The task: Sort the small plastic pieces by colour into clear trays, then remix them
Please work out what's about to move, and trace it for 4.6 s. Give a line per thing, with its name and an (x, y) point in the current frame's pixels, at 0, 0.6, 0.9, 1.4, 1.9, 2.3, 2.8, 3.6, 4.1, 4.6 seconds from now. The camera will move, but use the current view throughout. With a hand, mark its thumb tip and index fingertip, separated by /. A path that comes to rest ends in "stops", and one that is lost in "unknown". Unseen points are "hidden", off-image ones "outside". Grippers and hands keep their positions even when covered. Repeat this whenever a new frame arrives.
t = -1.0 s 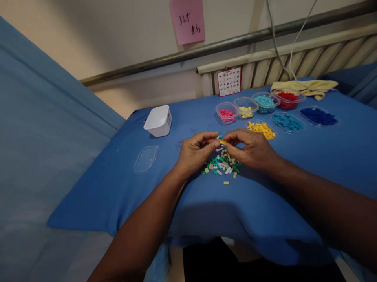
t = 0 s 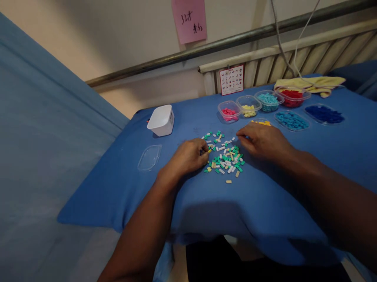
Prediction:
small yellow plastic piece: hidden hidden hidden (206, 153) (216, 149) (219, 146) (222, 141) (223, 143) hidden hidden
left hand: (205, 155)/(208, 153) (206, 152)/(211, 150) (206, 152)/(212, 151) (205, 156)/(210, 153) (219, 152)/(218, 150) (227, 148)/(226, 143) (228, 144)/(223, 139) (228, 146)/(221, 143) (228, 144)/(226, 138) (195, 132)/(196, 129)
right hand: (241, 137)/(238, 137) (228, 150)/(226, 151) (226, 154)/(225, 156) (226, 155)/(224, 158) (222, 151)/(219, 152) (221, 146)/(225, 143) (221, 143)/(224, 144) (222, 144)/(220, 144) (223, 140)/(223, 142) (265, 122)/(263, 119)

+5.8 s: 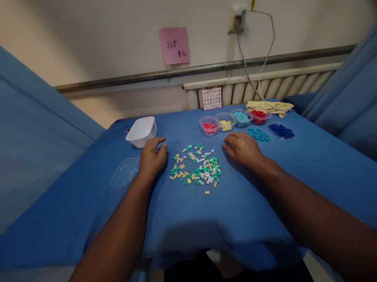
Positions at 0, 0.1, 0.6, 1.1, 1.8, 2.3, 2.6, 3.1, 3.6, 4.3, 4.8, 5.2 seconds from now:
clear plastic lid tray: (125, 172) (125, 172) (125, 172) (125, 172) (125, 172) (125, 172) (125, 172) (125, 172) (130, 172) (220, 143) (216, 144) (217, 148)
pile of mixed green, white and beige pieces: (199, 167) (199, 167) (199, 167) (187, 173) (189, 182) (186, 177) (183, 178) (188, 175) stops
left hand: (165, 144)/(166, 140) (165, 144)/(165, 140) (186, 150)/(189, 146) (161, 139)/(167, 142) (163, 141)/(168, 146) (163, 140)/(169, 148) (162, 141)/(167, 143) (164, 151)/(165, 149) (142, 173)/(133, 166) (228, 144)/(212, 138) (223, 159)/(226, 157) (206, 155)/(206, 153)
right hand: (227, 144)/(226, 142) (230, 143)/(229, 137) (219, 145)/(219, 135) (178, 170)/(185, 154) (182, 176)/(177, 165) (191, 196)/(186, 166) (181, 173)/(178, 157) (221, 165)/(217, 165) (220, 166)/(216, 168) (245, 126)/(241, 121) (225, 145)/(218, 142) (225, 150)/(218, 147)

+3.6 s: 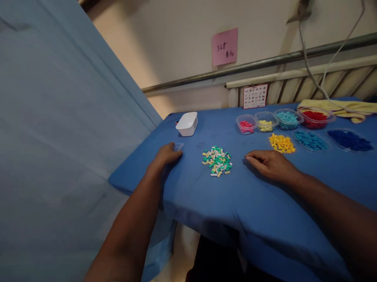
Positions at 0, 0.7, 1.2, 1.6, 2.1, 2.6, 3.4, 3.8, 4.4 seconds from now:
clear plastic lid tray: (174, 149) (254, 139) (249, 139) (249, 143) stops
left hand: (182, 152)/(176, 146) (262, 141)/(245, 133) (253, 154)/(257, 154) (236, 147)/(237, 145) (210, 150)/(213, 150) (210, 134)/(213, 132) stops
right hand: (248, 159)/(244, 162) (286, 124)/(282, 118) (259, 141)/(251, 138) (256, 146)/(250, 142) (238, 160)/(234, 160) (232, 156)/(227, 158) (249, 147)/(244, 142) (240, 150)/(237, 149) (240, 144)/(243, 150)

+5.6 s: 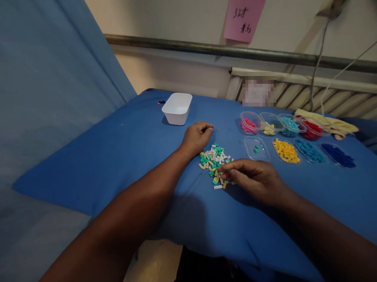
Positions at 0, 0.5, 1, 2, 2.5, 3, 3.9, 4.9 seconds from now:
right hand: (229, 173)/(221, 171) (238, 162)/(236, 167) (241, 182)/(236, 179) (257, 161)/(252, 159) (237, 166)/(230, 166) (238, 170)/(232, 168) (267, 150)/(261, 147) (237, 175)/(228, 174)

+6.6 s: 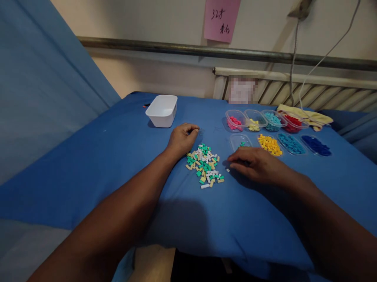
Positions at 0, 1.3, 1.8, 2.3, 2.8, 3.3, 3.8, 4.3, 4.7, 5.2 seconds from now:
right hand: (233, 163)/(229, 163) (223, 179)/(217, 179) (221, 180)/(215, 178) (224, 176)/(222, 176) (244, 146)/(241, 143) (215, 180)/(210, 183) (216, 180)/(208, 183) (211, 180)/(215, 187) (211, 182)/(216, 190) (232, 156)/(229, 156)

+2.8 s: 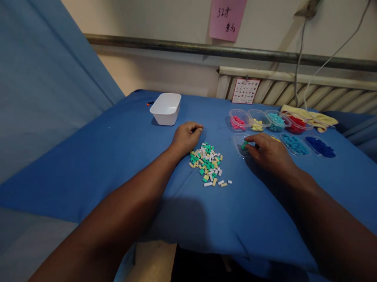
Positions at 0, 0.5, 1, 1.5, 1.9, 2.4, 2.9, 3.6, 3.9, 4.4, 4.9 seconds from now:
right hand: (247, 145)/(244, 142) (218, 179)/(213, 181) (219, 179)/(210, 181) (213, 178)/(218, 185) (214, 180)/(219, 188) (235, 155)/(232, 155) (228, 163)/(217, 161) (221, 177)/(212, 178) (209, 186)/(198, 191) (206, 189)/(199, 193) (223, 165)/(214, 164)

